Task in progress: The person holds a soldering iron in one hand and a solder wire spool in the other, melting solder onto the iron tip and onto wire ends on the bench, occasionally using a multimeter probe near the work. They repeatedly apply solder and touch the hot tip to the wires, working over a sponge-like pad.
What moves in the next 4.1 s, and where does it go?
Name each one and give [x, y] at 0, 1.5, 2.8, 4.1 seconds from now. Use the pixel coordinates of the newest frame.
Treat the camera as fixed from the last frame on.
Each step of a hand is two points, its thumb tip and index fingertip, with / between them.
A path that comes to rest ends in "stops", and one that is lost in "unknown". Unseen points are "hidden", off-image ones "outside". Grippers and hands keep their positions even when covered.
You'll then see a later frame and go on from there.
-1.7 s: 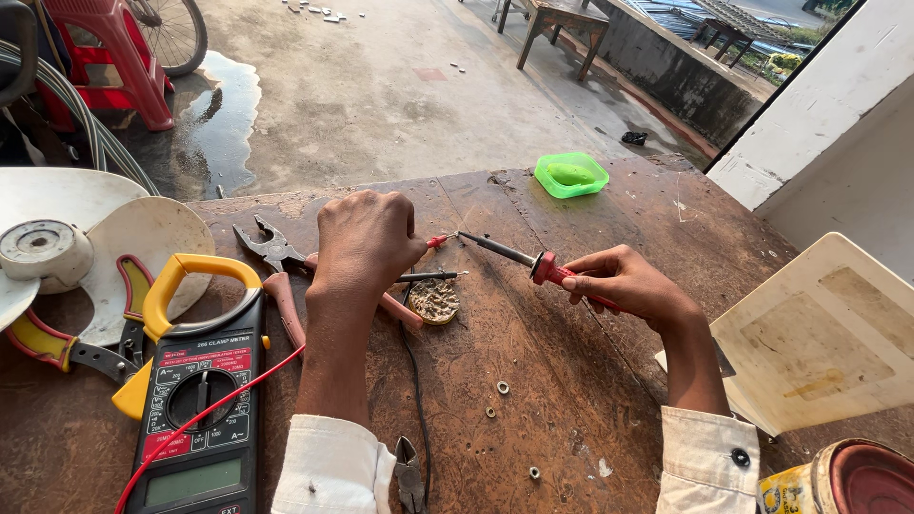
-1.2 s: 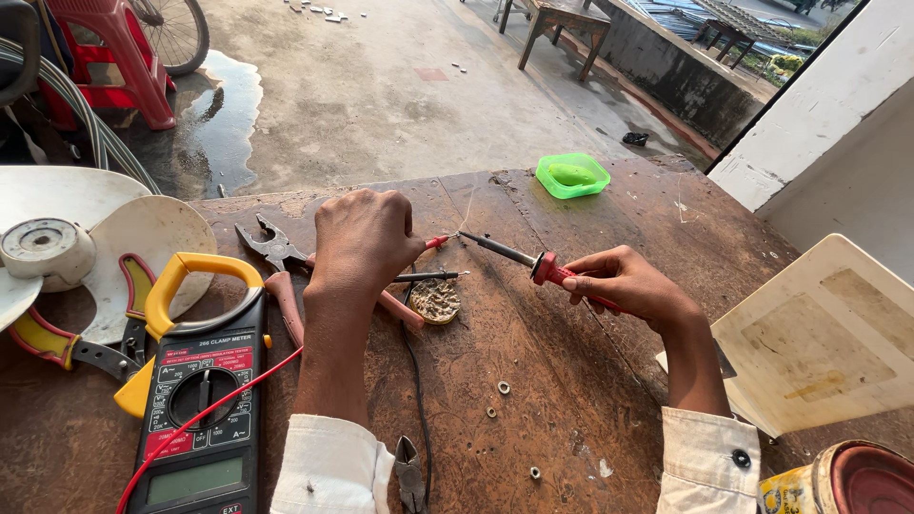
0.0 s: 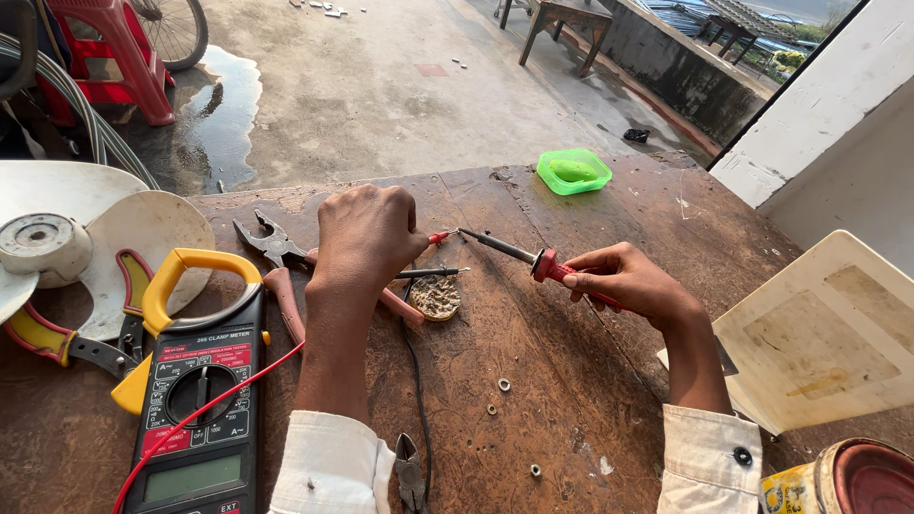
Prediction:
left hand: [415, 236]/[407, 230] [423, 239]/[414, 235] [432, 241]/[414, 236] [434, 242]/[424, 239]

